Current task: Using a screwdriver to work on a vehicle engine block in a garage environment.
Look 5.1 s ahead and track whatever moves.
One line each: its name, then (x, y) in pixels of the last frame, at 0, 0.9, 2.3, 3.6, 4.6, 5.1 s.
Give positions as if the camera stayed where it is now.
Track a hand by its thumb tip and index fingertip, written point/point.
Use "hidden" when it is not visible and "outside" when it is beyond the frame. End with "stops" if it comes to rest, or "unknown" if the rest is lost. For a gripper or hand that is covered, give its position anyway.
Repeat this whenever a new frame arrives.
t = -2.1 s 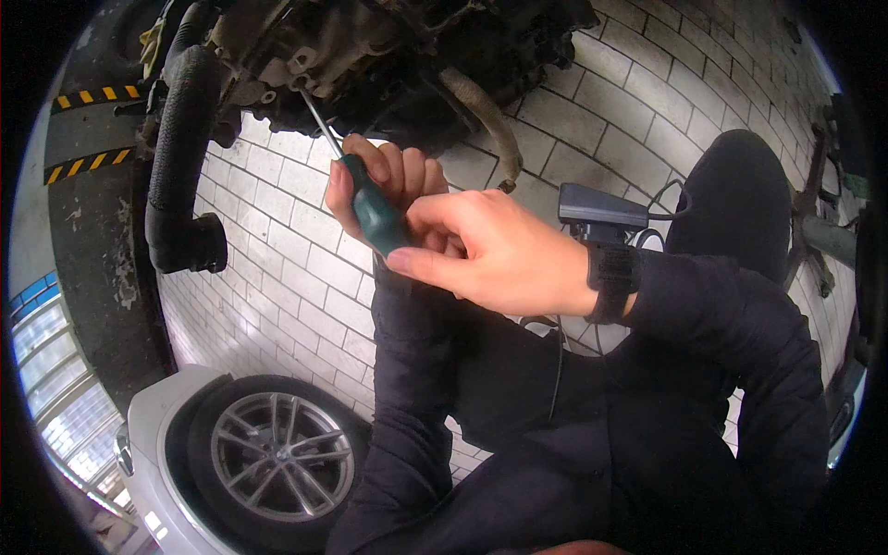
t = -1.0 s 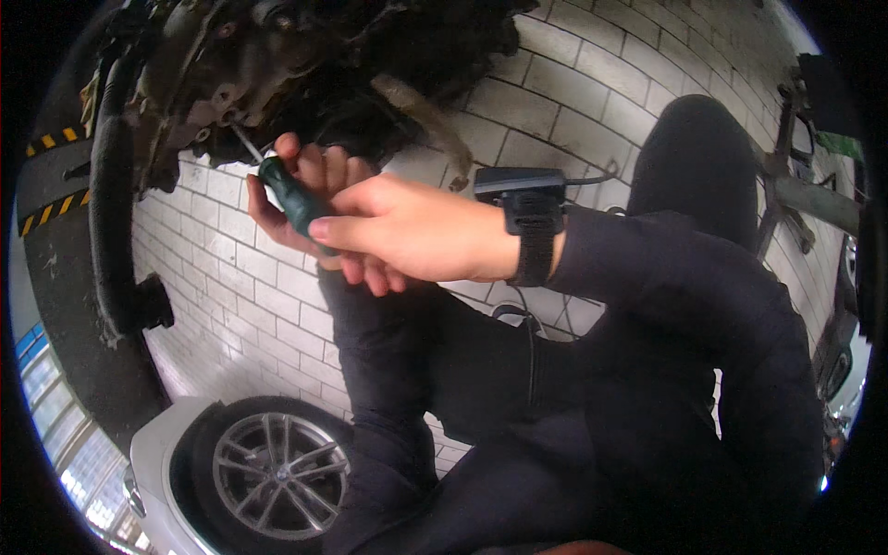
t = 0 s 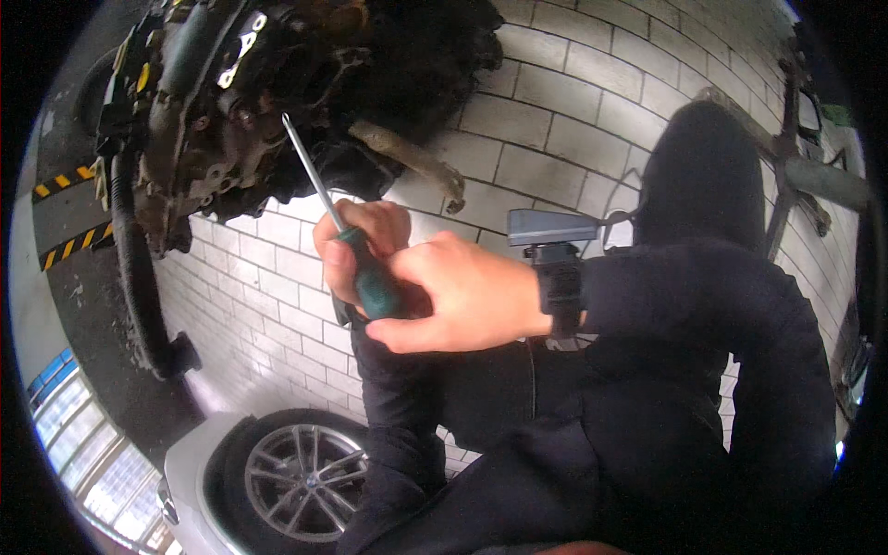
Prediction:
green-handled screwdriver: (352, 241) (288, 192) (276, 207) (278, 205) (398, 88) (389, 59)
left hand: (327, 253)/(370, 251) (242, 183)/(305, 192) (232, 207)/(302, 197) (223, 224)/(296, 196) (329, 88)/(429, 88) (328, 61)/(419, 44)
right hand: (384, 332)/(403, 299) (332, 270)/(359, 247) (320, 252)/(349, 295) (325, 286)/(359, 281) (434, 223)/(456, 206) (432, 164)/(452, 165)

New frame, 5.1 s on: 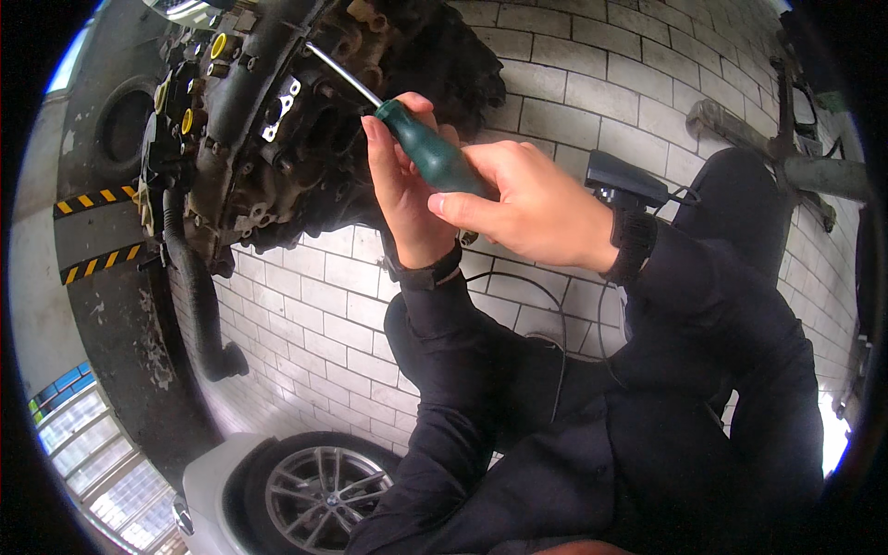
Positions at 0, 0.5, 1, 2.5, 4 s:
green-handled screwdriver: (401, 122) (397, 118) (399, 111) (481, 174) hidden
left hand: (351, 124)/(424, 106) (353, 119)/(415, 106) (360, 113)/(417, 95) (509, 183)/(514, 158) outside
right hand: (440, 209)/(458, 207) (449, 199)/(483, 176) (463, 197)/(492, 175) (520, 217)/(523, 190) unknown

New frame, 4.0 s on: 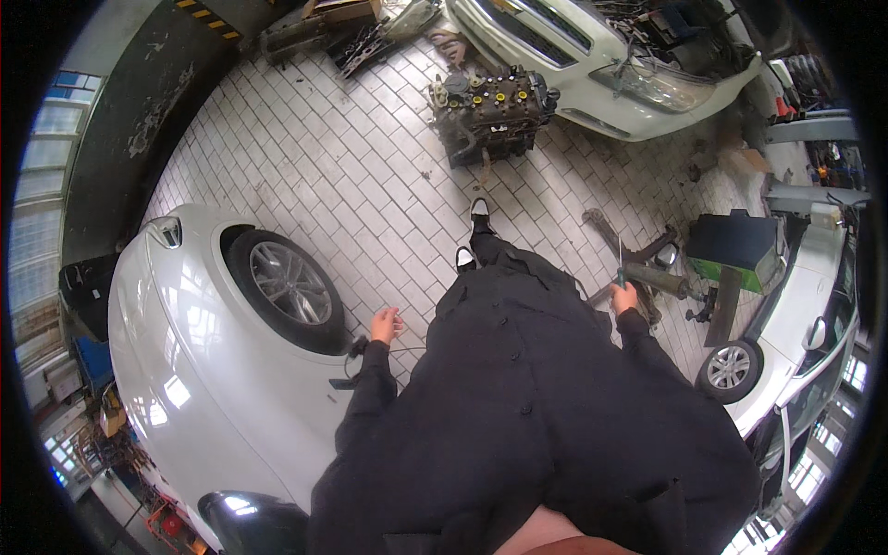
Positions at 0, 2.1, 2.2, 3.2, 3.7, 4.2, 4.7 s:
green-handled screwdriver: (620, 272) (513, 126) (513, 123) (437, 117) (448, 162) (452, 123) (445, 119)
left hand: (392, 306)/(397, 306) (268, 149)/(272, 152) (269, 135)/(273, 140) outside (334, 40)/(336, 46) (412, 48)/(412, 55) (428, 110)/(425, 120)
right hand: (611, 284)/(615, 284) (498, 127)/(510, 139) (498, 128)/(509, 141) (423, 117)/(436, 132) (431, 160)/(430, 177) (442, 126)/(452, 134) (439, 121)/(447, 125)

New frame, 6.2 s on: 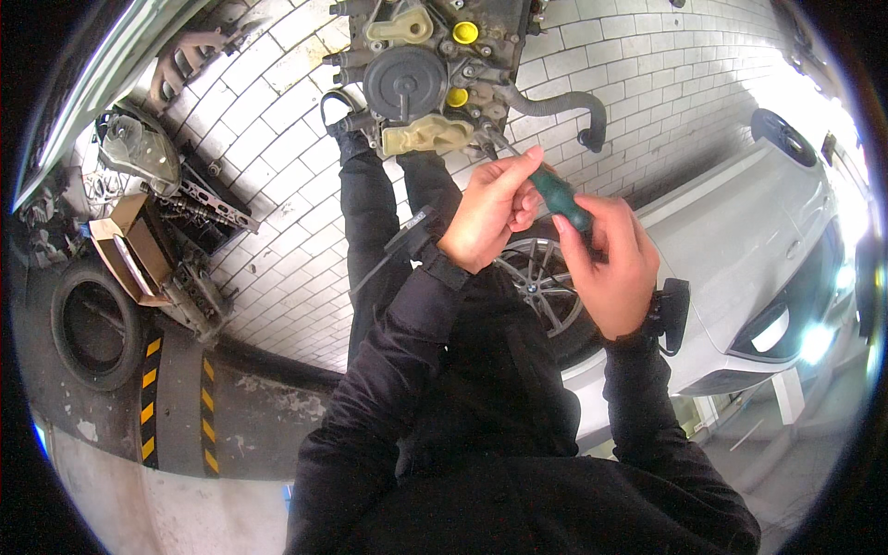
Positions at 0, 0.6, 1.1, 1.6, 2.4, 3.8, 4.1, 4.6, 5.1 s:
green-handled screwdriver: (541, 179) (544, 183) (543, 186) (540, 189) (549, 198) (520, 140) (528, 139) (523, 135) (534, 140)
left hand: (535, 152)/(544, 179) (545, 152)/(543, 184) (543, 159)/(550, 184) (547, 162)/(552, 188) (558, 171)/(551, 205) (515, 113)/(530, 143) (520, 111)/(526, 142) (517, 109)/(528, 132) (526, 107)/(537, 140)
right hand: (563, 224)/(585, 205) (561, 234)/(579, 209) (568, 226)/(585, 182) (560, 233)/(578, 176) (566, 244)/(579, 193) (537, 180)/(551, 154) (541, 172)/(560, 137) (543, 171)/(562, 133) (554, 167)/(570, 124)

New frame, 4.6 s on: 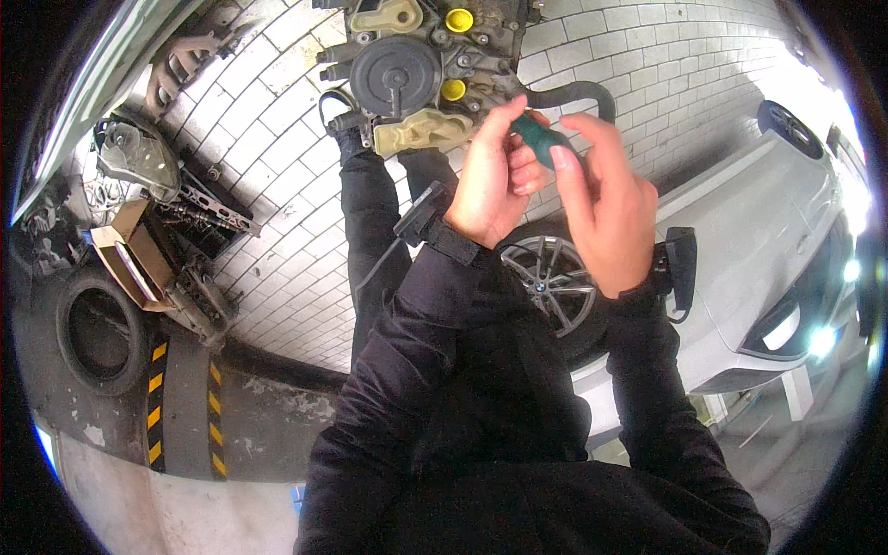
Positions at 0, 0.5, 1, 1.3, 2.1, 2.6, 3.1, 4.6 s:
green-handled screwdriver: (526, 128) (539, 133) (540, 131) (541, 133) (546, 136) (542, 127) (543, 126) (518, 198)
left hand: (520, 100)/(532, 125) (529, 97)/(542, 133) (527, 98)/(541, 134) (534, 100)/(544, 141) (538, 101)/(548, 140) (522, 88)/(551, 124) (525, 89)/(550, 117) (507, 159)/(536, 189)
right hand: (549, 166)/(568, 124) (561, 162)/(577, 114) (567, 163)/(581, 115) (560, 173)/(582, 127) (570, 187)/(583, 147) (563, 166)/(588, 142) (562, 172)/(583, 117) (557, 238)/(589, 232)

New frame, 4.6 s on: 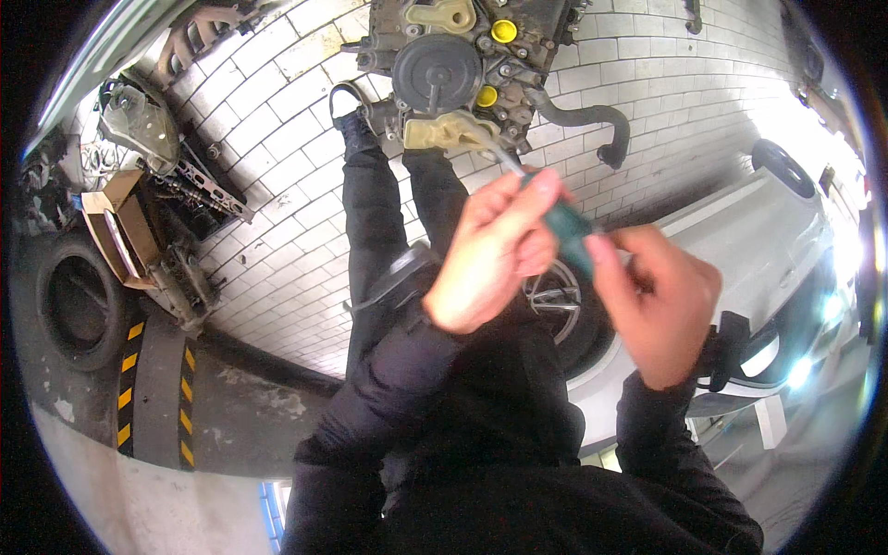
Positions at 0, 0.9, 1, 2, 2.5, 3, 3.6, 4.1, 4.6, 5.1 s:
green-handled screwdriver: (549, 205) (457, 184) (455, 184) (461, 152) (463, 156) (460, 155) (432, 191) (435, 194) (432, 190) (428, 190)
left hand: (543, 168)/(564, 200) (455, 147)/(466, 192) (453, 144)/(465, 188) (448, 116)/(471, 146) (448, 120)/(471, 151) (449, 132)/(487, 156) (420, 164)/(448, 184) (427, 167)/(451, 188) (425, 162)/(449, 183) (422, 158)/(446, 178)
right hand: (584, 246)/(612, 243) (492, 256)/(472, 192) (492, 252)/(471, 190) (507, 203)/(517, 160) (495, 208)/(505, 158) (490, 193)/(526, 202) (436, 223)/(477, 230) (438, 228)/(480, 233) (436, 226)/(481, 233) (425, 230)/(448, 206)

